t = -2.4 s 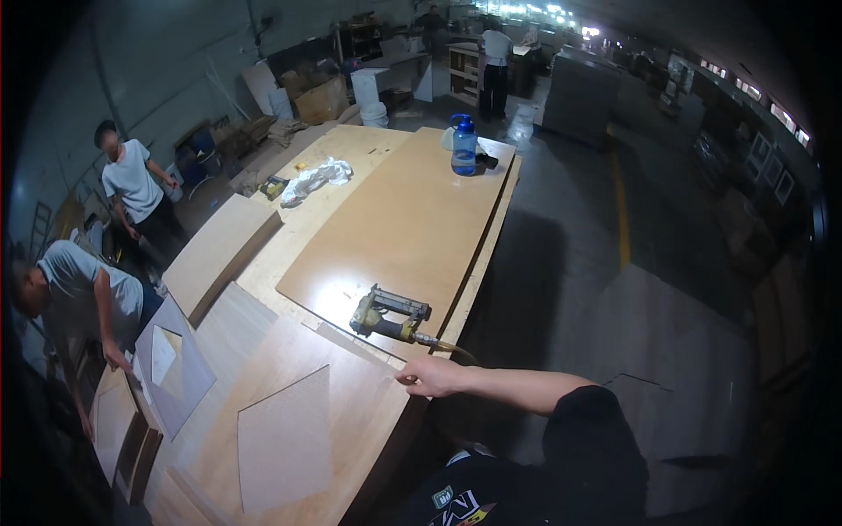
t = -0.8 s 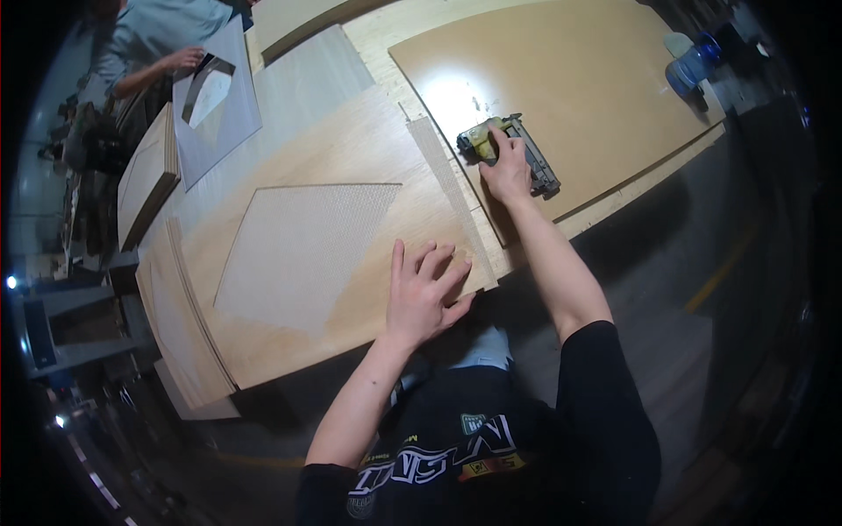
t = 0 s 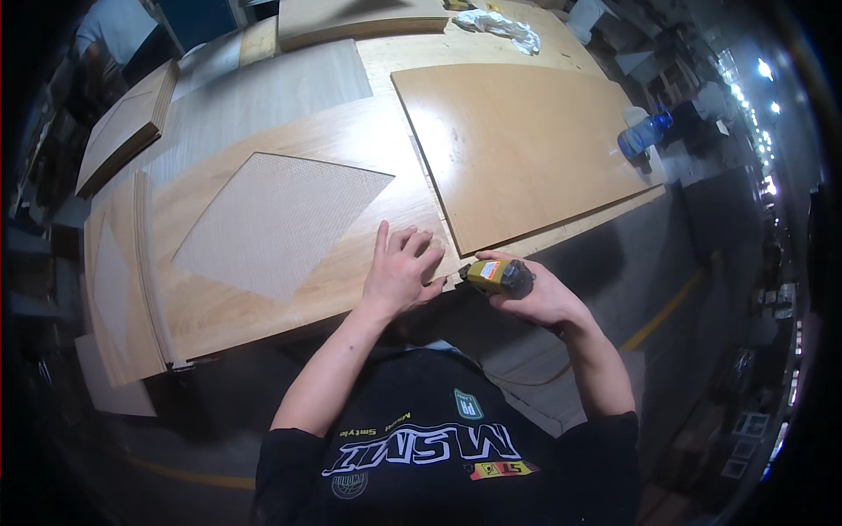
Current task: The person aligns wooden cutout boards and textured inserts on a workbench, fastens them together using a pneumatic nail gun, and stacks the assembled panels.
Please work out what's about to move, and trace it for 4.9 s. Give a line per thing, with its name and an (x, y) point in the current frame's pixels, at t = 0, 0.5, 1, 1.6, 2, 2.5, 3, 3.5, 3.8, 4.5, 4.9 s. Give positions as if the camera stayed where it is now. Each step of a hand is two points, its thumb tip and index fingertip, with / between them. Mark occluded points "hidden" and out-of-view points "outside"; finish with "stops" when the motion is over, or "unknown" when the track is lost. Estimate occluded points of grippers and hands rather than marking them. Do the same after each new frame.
yellow pneumatic nail gun: (497, 277) (495, 274) (503, 283) (435, 306) (315, 364) (262, 377) (266, 383) (507, 179) (509, 93) (483, 80) (572, 99)
left hand: (439, 281)/(441, 249) (440, 281)/(441, 249) (429, 284)/(428, 253) (248, 354)/(206, 341) (252, 343)/(250, 346) (252, 321)/(257, 334) (250, 329)/(253, 341) (223, 351)/(223, 358) (178, 288)/(181, 297) (171, 298)/(174, 306) (172, 293)/(168, 294)
right hand: (496, 307)/(482, 262) (496, 301)/(480, 255) (493, 314)/(486, 260) (445, 353)/(409, 284) (347, 408)/(283, 339) (287, 418)/(243, 356) (293, 425)/(241, 352) (501, 212)/(483, 160) (501, 100)/(489, 83) (472, 83)/(465, 79) (576, 104)/(550, 74)

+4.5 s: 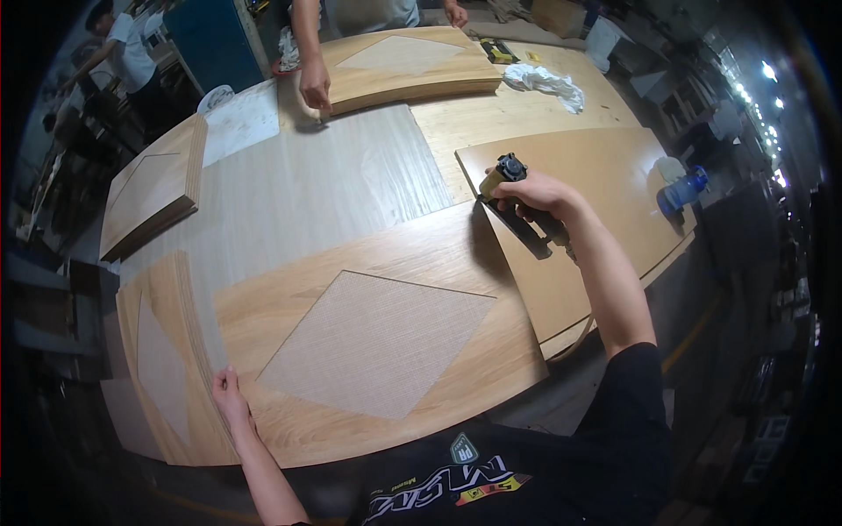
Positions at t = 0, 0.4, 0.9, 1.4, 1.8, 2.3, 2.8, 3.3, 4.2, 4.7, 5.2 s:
yellow pneumatic nail gun: (508, 188) (579, 261) (545, 413) (539, 420) (571, 462) (635, 386) (671, 243) (594, 214) (601, 216) stops
small yellow nail box: hidden hidden hidden hidden hidden (534, 56) (534, 56) (534, 56) (534, 56) (522, 56) (559, 85)
left hand: (229, 367)/(232, 373) (230, 364)/(226, 363) (473, 449)/(467, 404) (419, 447)/(430, 420) (457, 364)/(465, 346) (564, 303)/(562, 286) (579, 270)/(569, 260) (559, 229)/(550, 225) (564, 118)/(563, 108) (523, 68)/(517, 62) (552, 96)/(547, 95)
right hand: (497, 196)/(491, 182) (577, 285)/(567, 221) (608, 449)/(591, 388) (579, 442)/(575, 406) (576, 494)/(603, 452) (626, 392)/(640, 371) (685, 251)/(669, 228) (613, 198)/(594, 195) (622, 208)/(594, 207) (604, 204)/(580, 203) (610, 200)/(585, 197)

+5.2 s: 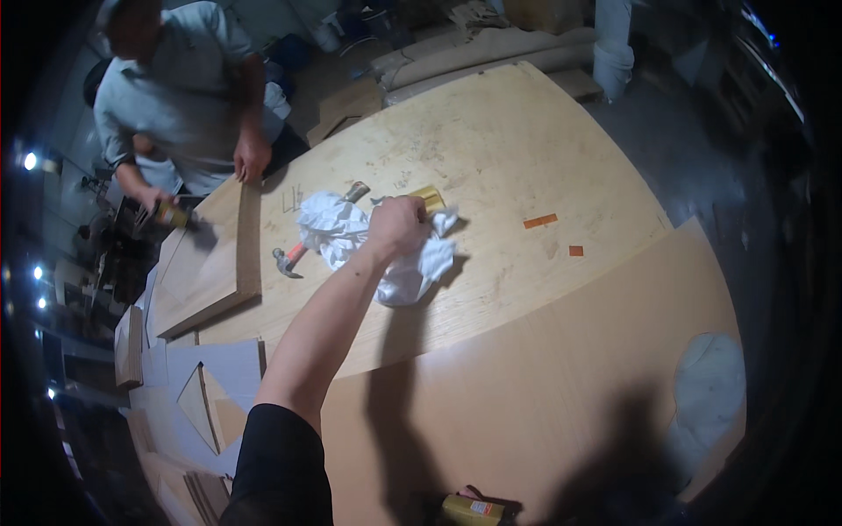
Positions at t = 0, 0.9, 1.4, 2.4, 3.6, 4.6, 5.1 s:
yellow pneumatic nail gun: (474, 510) (456, 515) (455, 518) (452, 521) outside outside outside
small yellow nail box: (425, 201) (322, 350) (331, 339) (319, 339) stops
crumpled white cloth: (388, 250) (373, 240) stops
left hand: (428, 224)/(420, 221) (324, 354)/(324, 349) (325, 334)/(326, 335) (315, 324)/(307, 320) unknown
right hand: (502, 483)/(475, 447) (501, 519)/(471, 476) (493, 524)/(465, 481) (492, 521)/(464, 480) unknown

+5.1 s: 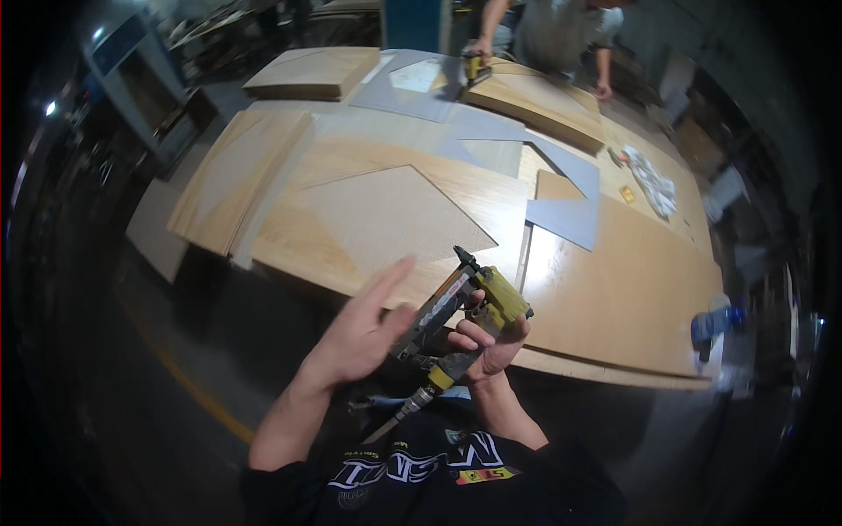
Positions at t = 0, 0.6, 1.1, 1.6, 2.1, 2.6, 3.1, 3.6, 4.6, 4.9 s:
yellow pneumatic nail gun: (471, 305) (539, 345) (543, 351) (503, 342) (359, 297) (259, 261) (256, 256) (258, 255) (336, 128) (336, 128)
left hand: (410, 309)/(413, 272) (410, 307)/(412, 273) (408, 316)/(418, 294) (307, 284)/(288, 248) (288, 276)/(268, 247) (282, 243)/(281, 247) (282, 241)/(281, 246) (283, 242)/(283, 247) (272, 270)/(271, 268) (273, 271)/(272, 270)
right hand: (526, 317)/(493, 272) (550, 393)/(579, 322) (530, 372)/(543, 328) (500, 373)/(503, 318) (343, 328)/(362, 279) (249, 283)/(261, 250) (248, 280)/(257, 244) (248, 276)/(260, 243) (325, 119)/(331, 127) (326, 119)/(331, 129)

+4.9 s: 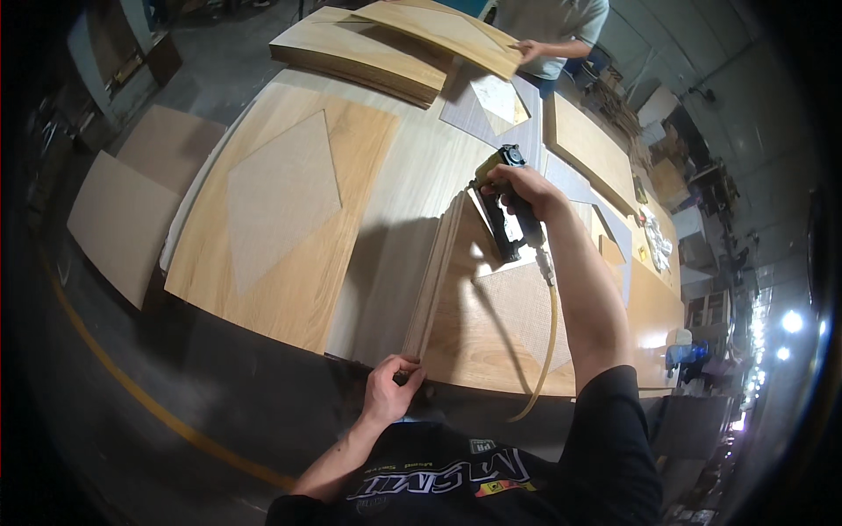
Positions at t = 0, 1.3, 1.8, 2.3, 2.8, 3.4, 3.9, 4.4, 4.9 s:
yellow pneumatic nail gun: (503, 192) (589, 304) (641, 408) (629, 404) (629, 404) (646, 383) (640, 290) (640, 277) (639, 276)
left hand: (420, 372)/(415, 369) (399, 364)/(393, 360) (381, 281)/(368, 282) (385, 278)/(366, 280) (383, 276)/(364, 276) (384, 277)/(367, 276) (388, 288)/(374, 289) stops
right hand: (492, 175)/(487, 185) (579, 327)/(577, 282) (632, 416)/(635, 395) (620, 415)/(617, 394) (621, 415)/(617, 394) (638, 392)/(640, 371) (638, 290)/(633, 287) (639, 272)/(631, 274) (637, 271)/(630, 273)

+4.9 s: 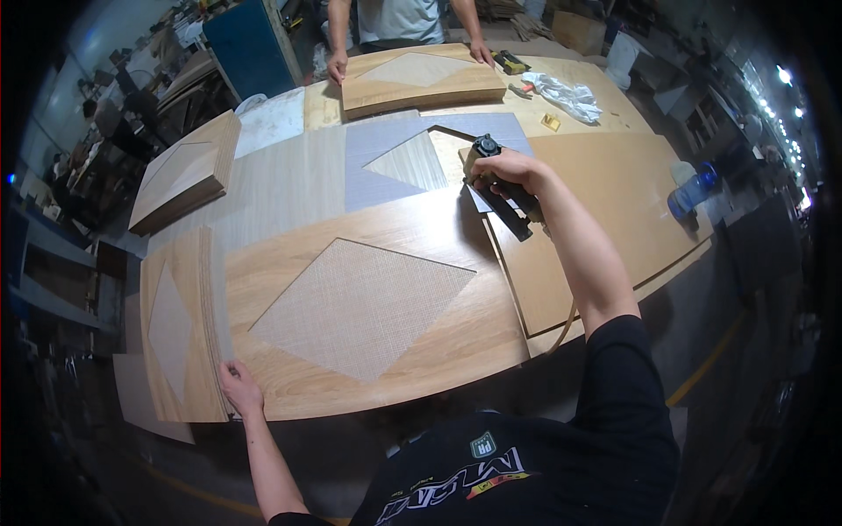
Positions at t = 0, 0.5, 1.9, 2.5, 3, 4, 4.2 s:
yellow pneumatic nail gun: (489, 172) (489, 172) (534, 276) stops
wooden panel with diamond insert: (359, 304) (359, 304) (345, 326) (340, 368) (187, 368) (183, 332) (184, 326)
left hand: (235, 361)/(234, 365) (236, 360)/(235, 364) (235, 358)/(239, 361) (240, 352)/(248, 349) (172, 438)/(184, 433) (187, 418)/(199, 418) (185, 398)/(195, 397)
right hand: (472, 172)/(474, 179) (470, 173)/(474, 180) (515, 348)/(520, 332) (502, 408)/(486, 390) (244, 349)/(246, 348) (227, 357)/(245, 334) (228, 351)/(243, 328)

